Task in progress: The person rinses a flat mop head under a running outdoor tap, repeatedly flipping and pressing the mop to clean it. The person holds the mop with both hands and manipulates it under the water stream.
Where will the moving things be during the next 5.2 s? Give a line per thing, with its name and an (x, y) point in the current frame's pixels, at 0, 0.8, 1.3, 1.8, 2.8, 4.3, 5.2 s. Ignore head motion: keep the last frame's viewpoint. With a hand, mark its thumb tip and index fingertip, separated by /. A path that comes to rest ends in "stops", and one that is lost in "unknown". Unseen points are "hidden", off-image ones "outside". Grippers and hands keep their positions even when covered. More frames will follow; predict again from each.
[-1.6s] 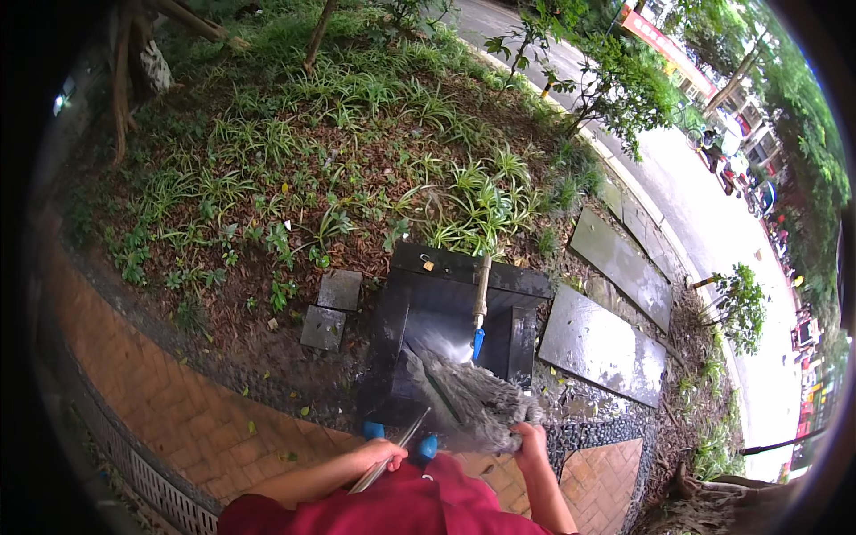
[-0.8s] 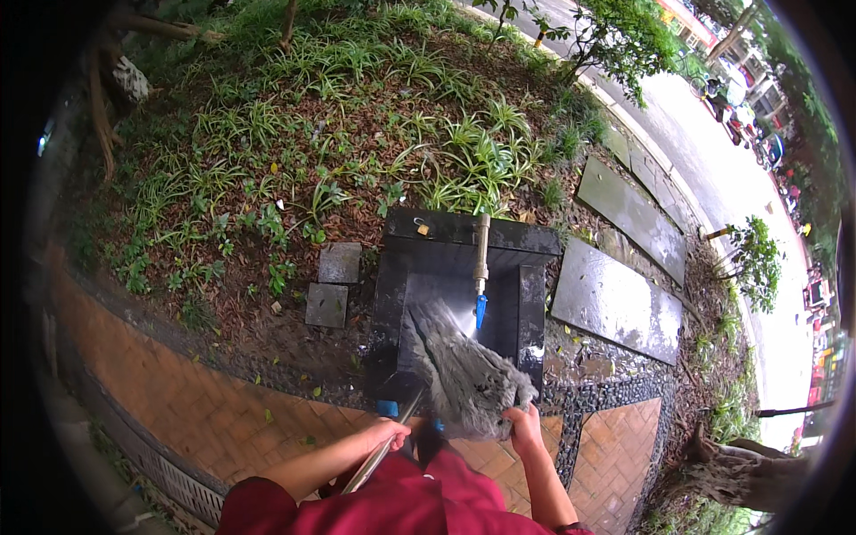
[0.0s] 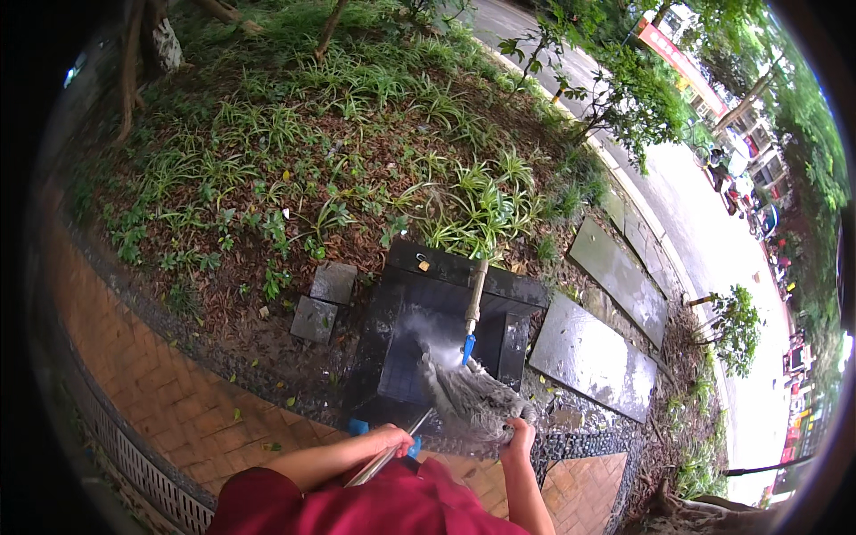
green flat mop with metal handle: (471, 400) (499, 424) (503, 419) (462, 406) (404, 383) (283, 477) (281, 485)
left hand: (414, 442)/(407, 447) (436, 464)/(429, 470) (431, 461)/(423, 466) (399, 450)/(394, 456) (368, 406)/(368, 390) (226, 509)/(219, 495) (200, 489)/(193, 474)
right hand: (512, 421)/(511, 415) (554, 458)/(555, 456) (568, 451)/(565, 440) (502, 427)/(503, 415) (372, 429)/(368, 435) (310, 507)/(312, 516) (313, 496)/(312, 503)

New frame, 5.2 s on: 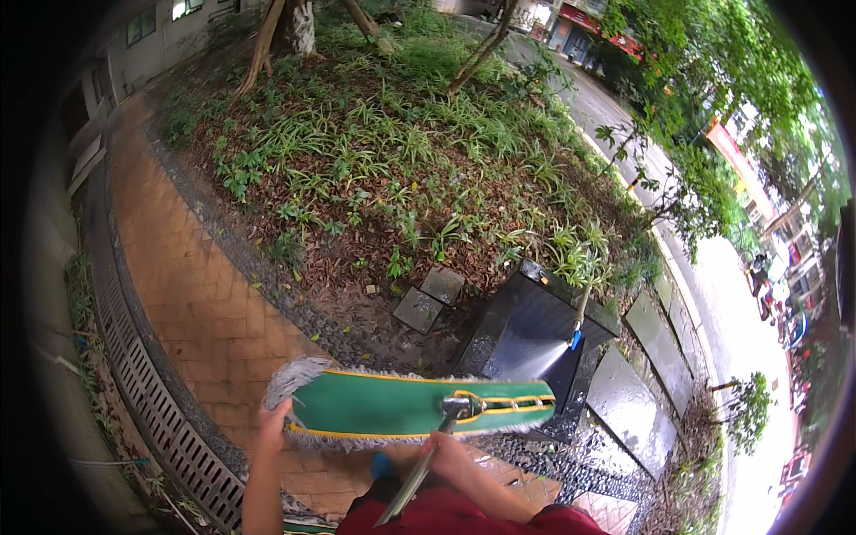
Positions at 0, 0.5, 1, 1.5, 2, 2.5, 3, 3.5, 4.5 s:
green flat mop with metal handle: (421, 407) (477, 404) (480, 388) (474, 382) stops
left hand: (290, 404)/(282, 390) (388, 357)/(361, 347) (421, 464)/(411, 458) (410, 467)/(406, 461) outside outside outside outside outside
right hand: (434, 431)/(433, 438) (494, 426)/(494, 425) (443, 424)/(438, 427) (411, 456)/(403, 459) (391, 495)/(390, 499) (386, 487)/(386, 490) (422, 525)/(422, 528) outside outside

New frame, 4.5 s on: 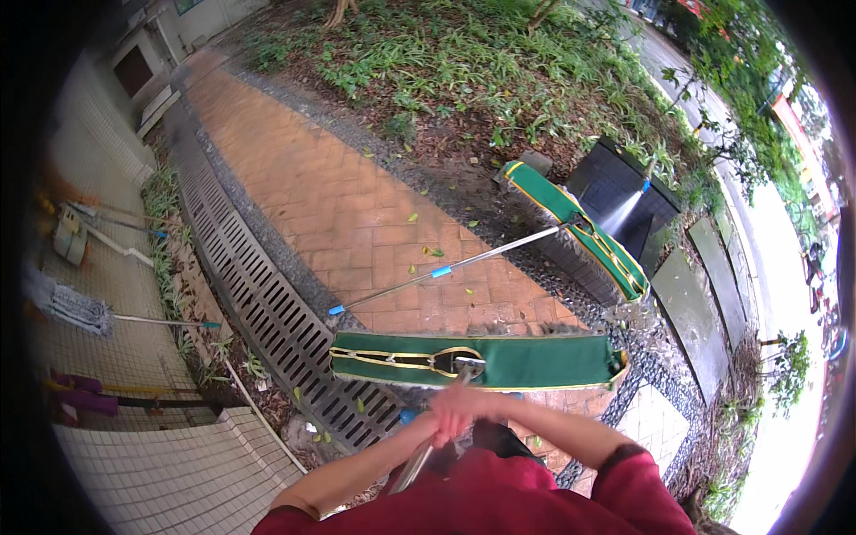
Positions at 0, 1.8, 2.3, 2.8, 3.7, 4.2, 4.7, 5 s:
green flat mop with metal handle: (468, 362) (604, 257) (607, 257) (609, 239) (600, 237) (602, 225) (598, 266) (616, 262)
left hand: (458, 415)/(453, 428) (588, 249)/(585, 254) (617, 237)/(614, 241) (611, 210)/(608, 210) (633, 201)/(622, 203) (665, 194)/(656, 194) (597, 203)/(594, 203) (608, 215)/(607, 222)
right hand: (435, 406)/(435, 413) (644, 276)/(632, 271) (653, 244)/(646, 244) (650, 224)/(651, 230) (662, 201)/(643, 195) (671, 201)/(650, 192) (655, 243)/(647, 241) (667, 235)/(663, 234)

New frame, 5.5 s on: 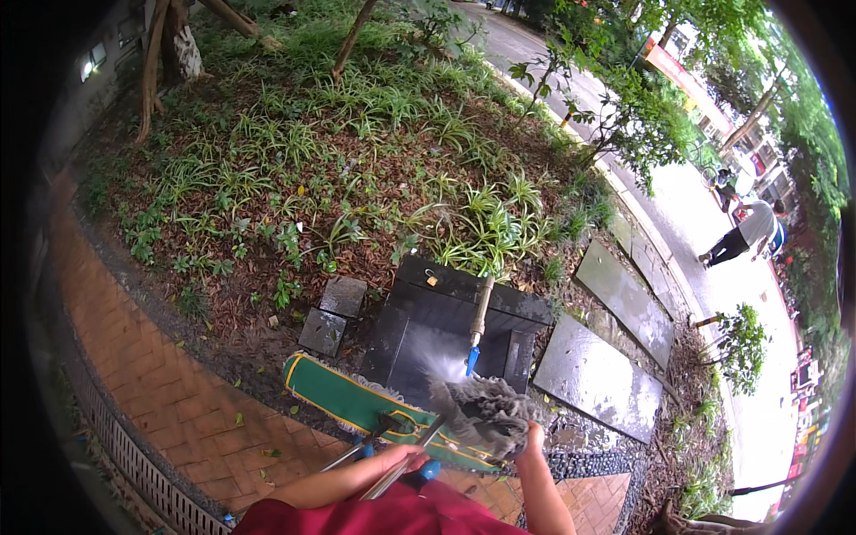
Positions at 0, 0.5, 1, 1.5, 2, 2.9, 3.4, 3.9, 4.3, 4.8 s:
green flat mop with metal handle: (481, 412) (438, 413) (469, 440) (474, 424) (457, 400) (456, 414) (478, 441) (484, 439) (455, 443) (454, 431)
left hand: (422, 450)/(425, 457) (395, 466)/(402, 471) (391, 490)/(381, 493) (397, 466)/(388, 473) (412, 436)/(404, 442) (421, 443)/(413, 450) (416, 484)/(408, 489) (411, 489)/(408, 493) (383, 493)/(373, 497) (383, 478)/(374, 483)
right hand: (524, 420)/(512, 416) (445, 437)/(441, 428) (507, 460)/(496, 457) (503, 445)/(496, 444) (466, 402)/(460, 403) (460, 424)/(455, 423) (491, 465)/(486, 465) (522, 454)/(515, 452) (507, 466)/(500, 460) (494, 458)/(488, 451)

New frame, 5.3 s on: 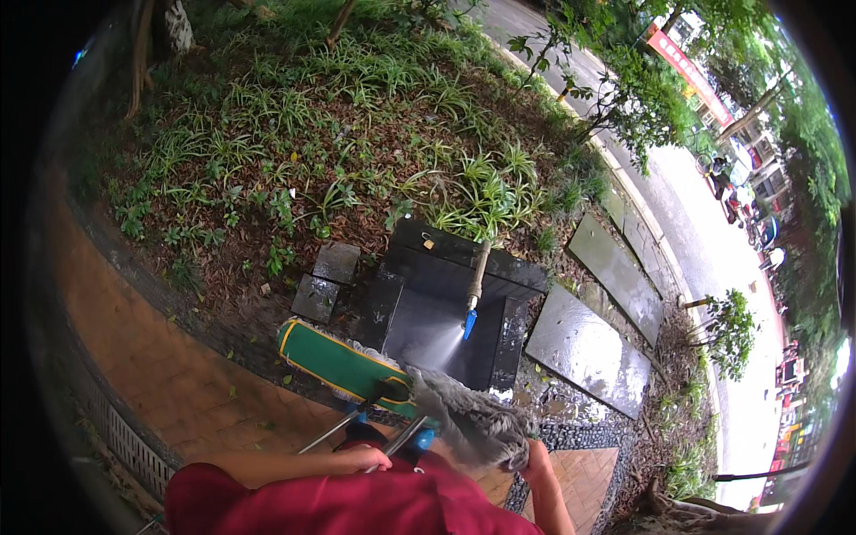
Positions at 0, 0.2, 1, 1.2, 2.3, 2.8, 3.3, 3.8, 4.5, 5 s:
green flat mop with metal handle: (472, 419) (476, 404) (490, 363) (446, 369) (437, 382) (461, 406) (475, 390) (453, 383) (441, 383) (482, 404)
left hand: (389, 465)/(381, 470) (398, 451)/(392, 456) (414, 416)/(406, 416) (391, 419)/(383, 420) (386, 429)/(381, 432) (382, 459)/(374, 460) (399, 434)/(395, 438) (397, 433)/(389, 441) (393, 434)/(387, 442) (399, 449)/(389, 452)
right hand: (518, 442)/(508, 438) (523, 425)/(512, 423) (529, 365)/(520, 359) (462, 383)/(454, 389) (450, 404)/(450, 399) (500, 434)/(494, 430) (514, 416)/(507, 411) (460, 425)/(464, 412) (448, 426)/(461, 409) (523, 432)/(521, 422)

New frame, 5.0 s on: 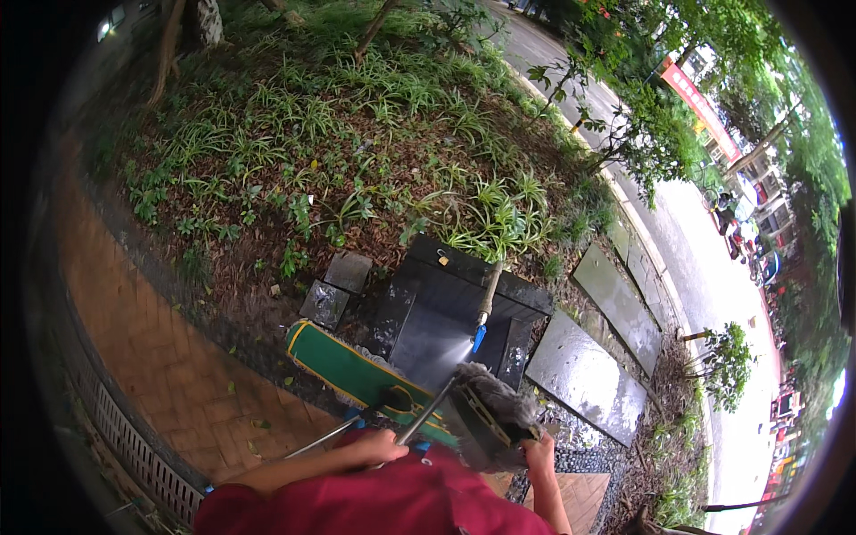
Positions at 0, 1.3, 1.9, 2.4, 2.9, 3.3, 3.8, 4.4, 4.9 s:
green flat mop with metal handle: (487, 413) (510, 433) (497, 434) (493, 421) (515, 441) (499, 395) (521, 444) (499, 427) (491, 411)
left hand: (403, 452)/(393, 454) (424, 457)/(415, 457) (417, 448)/(406, 450) (411, 445)/(400, 443) (413, 457)/(400, 457) (400, 434)/(393, 433) (418, 468)/(405, 464) (408, 448)/(399, 449) (399, 440)/(393, 441)
right hand: (524, 443)/(523, 433) (557, 466)/(557, 461) (532, 470)/(533, 468) (531, 452)/(531, 452) (559, 478)/(559, 477) (538, 405)/(540, 407) (589, 474)/(584, 472) (542, 456)/(542, 455) (537, 436)/(537, 435)

